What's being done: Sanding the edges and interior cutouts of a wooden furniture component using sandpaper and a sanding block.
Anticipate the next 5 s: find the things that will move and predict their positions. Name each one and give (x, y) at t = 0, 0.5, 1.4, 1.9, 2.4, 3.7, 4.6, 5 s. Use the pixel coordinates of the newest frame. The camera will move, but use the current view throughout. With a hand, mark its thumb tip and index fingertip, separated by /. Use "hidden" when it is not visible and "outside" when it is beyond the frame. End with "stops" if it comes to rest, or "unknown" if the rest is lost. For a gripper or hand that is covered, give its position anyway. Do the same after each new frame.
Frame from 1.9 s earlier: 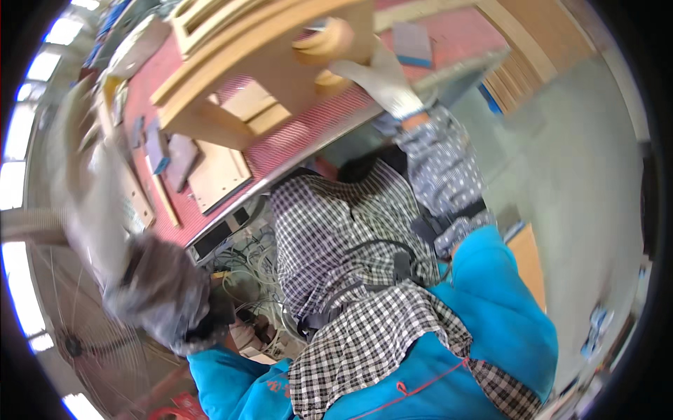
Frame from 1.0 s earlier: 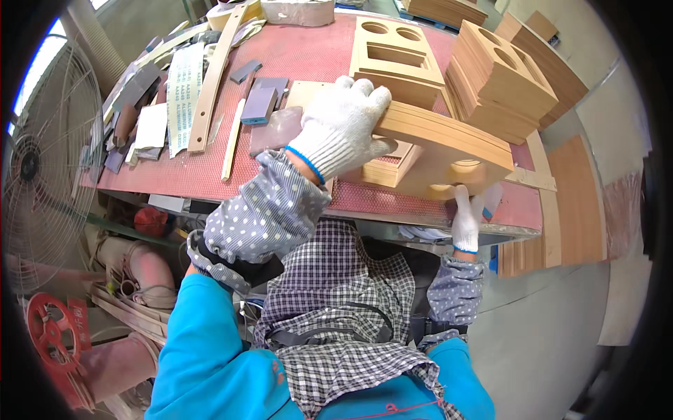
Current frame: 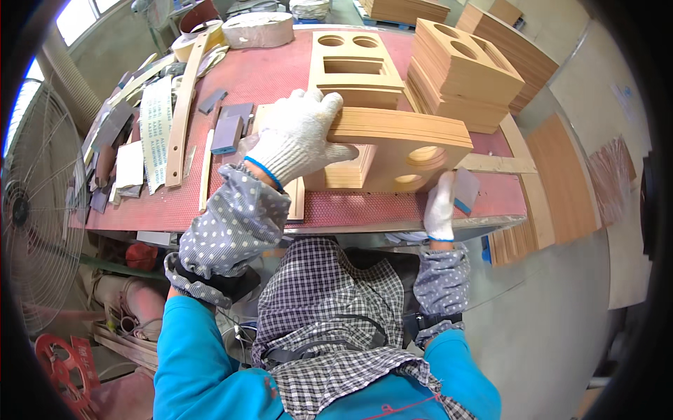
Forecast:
stack of wooden panels with cutouts: (381, 149) (380, 150) (387, 151) (391, 147) (390, 145) (385, 144) (387, 147) (373, 163)
reddish-brown sandpaper sheet: hidden hidden hidden hidden hidden hidden (491, 121) (424, 136)
left hand: (346, 149)/(333, 109) (393, 153)/(367, 107) (403, 147)/(378, 115) (402, 152)/(373, 120) (405, 150)/(375, 122) (402, 150)/(371, 119) (412, 133)/(398, 93) (406, 117)/(395, 106)
right hand: (447, 173)/(433, 163) (446, 167)/(429, 157) (447, 165)/(427, 158) (451, 152)/(451, 143) (439, 181)/(437, 172) (413, 154)/(416, 139) (509, 125)/(497, 116) (442, 134)/(441, 121)

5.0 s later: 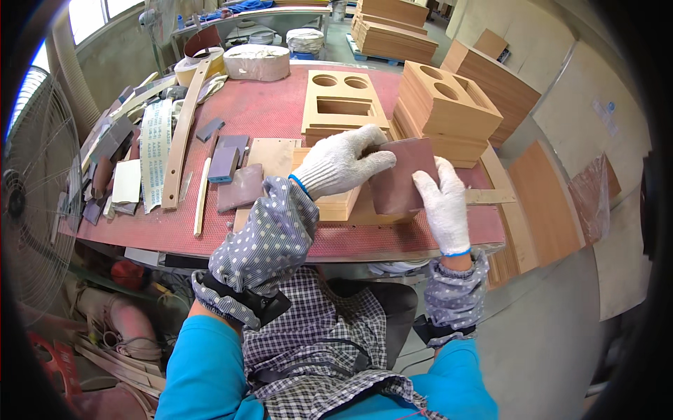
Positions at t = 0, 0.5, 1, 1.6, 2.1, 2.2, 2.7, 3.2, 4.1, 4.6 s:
reddish-brown sandpaper sheet: (403, 175) (403, 170) (400, 172) (380, 177) (408, 174) (407, 173) (402, 176) (411, 161) (419, 170) (387, 170)
gray and blue sanding block: hidden hidden hidden (392, 195) (423, 158) (429, 151) (429, 157) (383, 198) (388, 192) (390, 189)
left hand: (387, 158)/(378, 148) (383, 153)/(373, 155) (381, 154)/(375, 152) (379, 161)/(385, 146) (381, 164)/(378, 159) (381, 165)/(376, 162) (380, 159)/(376, 168) (382, 150)/(380, 161) (383, 181)/(374, 181) (390, 167)/(387, 165)
right hand: (418, 173)/(419, 161) (436, 188)/(422, 164) (390, 200)/(395, 173) (370, 197)/(402, 162) (410, 188)/(412, 169) (404, 189)/(411, 168) (416, 196)/(412, 164) (399, 192)/(416, 161) (411, 181)/(413, 165) (374, 184)/(399, 154)

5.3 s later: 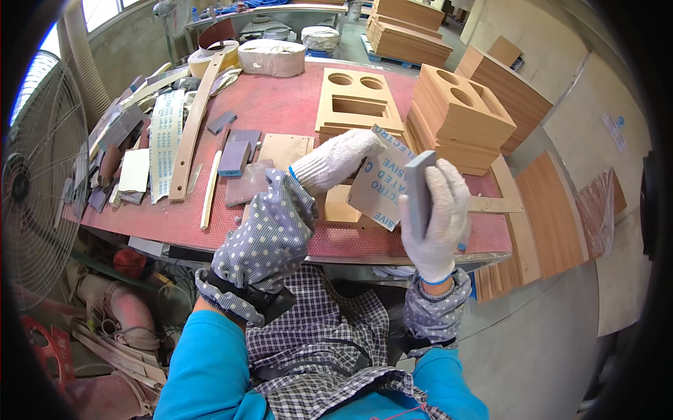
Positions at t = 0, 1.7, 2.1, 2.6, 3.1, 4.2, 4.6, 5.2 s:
stack of wooden panels with cutouts: (347, 206) (347, 206) (347, 206) (347, 206) (347, 206) (416, 187) stops
reddish-brown sandpaper sheet: (381, 181) (383, 176) (381, 178) (386, 174) (451, 201) (385, 226) stops
gray and blue sanding block: (419, 194) (399, 173) (393, 175) (387, 187) hidden (394, 221) stops
left hand: (371, 150)/(381, 152) (385, 169)/(384, 171) (388, 162)/(383, 169) (399, 154)/(393, 167) (409, 176)/(402, 156) (387, 186)/(383, 149) (390, 186)/(384, 150) (391, 188)/(384, 155)
right hand: (405, 197)/(433, 168) (381, 188)/(406, 154) (366, 197)/(403, 154) (384, 181)/(400, 153) (451, 208)/(457, 187) (372, 241)/(387, 218) (384, 222)/(390, 216) (378, 235)/(386, 216)

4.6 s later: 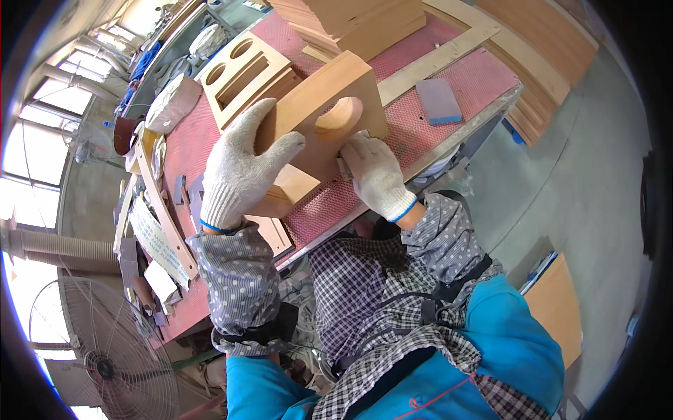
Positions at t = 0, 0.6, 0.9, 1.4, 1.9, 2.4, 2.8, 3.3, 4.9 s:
stack of wooden panels with cutouts: (312, 128) (313, 126) (311, 128) (319, 126) (317, 129) (316, 125) (318, 127) (315, 129) (314, 143)
left hand: (298, 141)/(271, 109) (299, 142)/(274, 114) (299, 137)/(272, 127) (314, 133)/(276, 128) (302, 133)/(273, 123) (308, 132)/(273, 121) (312, 132)/(276, 117) (313, 130)/(273, 114) (314, 127)/(271, 107)
right hand: (348, 161)/(349, 150) (355, 176)/(348, 152) (346, 167)/(340, 156) (346, 160)/(343, 159) (346, 156)/(344, 167) (343, 160)/(345, 169) (353, 170)/(350, 154) (356, 166)/(358, 162) (352, 165)/(353, 152)

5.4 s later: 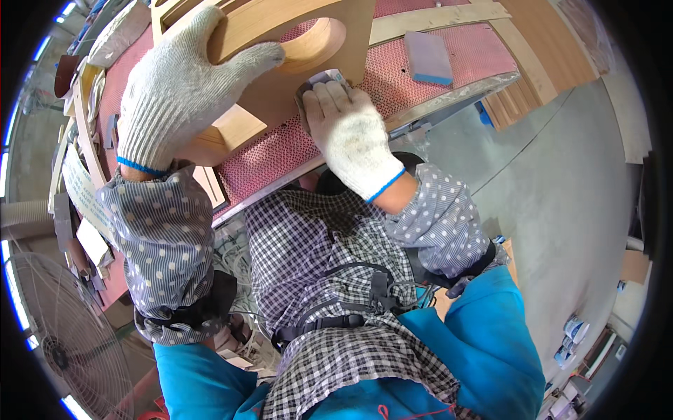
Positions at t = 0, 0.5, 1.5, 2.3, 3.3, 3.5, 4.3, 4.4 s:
reddish-brown sandpaper sheet: (312, 92) hidden hidden (298, 94) (291, 91) (292, 89) (302, 99) (300, 90)
left hand: (268, 44)/(220, 20) (266, 48)/(223, 28) (261, 59)/(221, 41) (258, 61)/(223, 44) (257, 57)/(221, 42) stops
right hand: (312, 109)/(314, 94) (305, 102)/(305, 92) (306, 103)/(302, 97) (300, 110)/(301, 98) (291, 91)/(301, 94) (290, 87)/(303, 95) (298, 103)/(294, 94) (297, 97)/(299, 93)

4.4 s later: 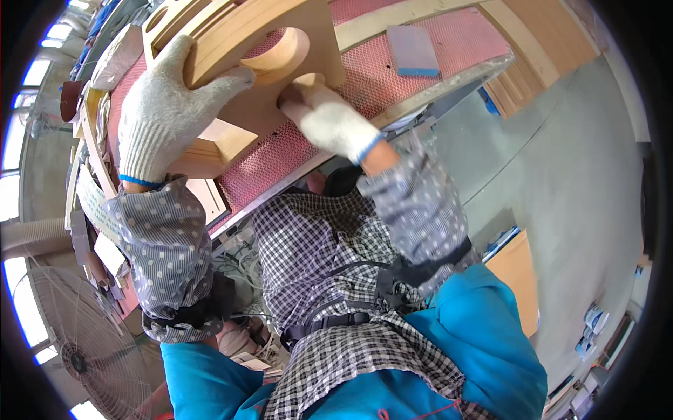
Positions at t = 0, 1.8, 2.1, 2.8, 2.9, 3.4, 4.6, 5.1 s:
reddish-brown sandpaper sheet: (290, 99) (302, 104) (301, 100) (297, 104) (297, 104) hidden (314, 117) (315, 110)
gray and blue sanding block: hidden hidden hidden hidden (310, 88) hidden (326, 108) (324, 102)
left hand: (240, 72)/(204, 63) (246, 79)/(208, 62) (246, 77)/(206, 58) (243, 77)/(204, 59) (246, 77)/(207, 57) (251, 75)/(208, 53) (238, 69)/(201, 50) (241, 61)/(203, 48)
right hand: (287, 106)/(290, 101) (311, 107)/(306, 100) (298, 103)/(289, 98) (305, 114)/(304, 110) (304, 115)/(304, 105) (308, 115)/(308, 109) (323, 137)/(329, 118) (323, 130)/(323, 111)

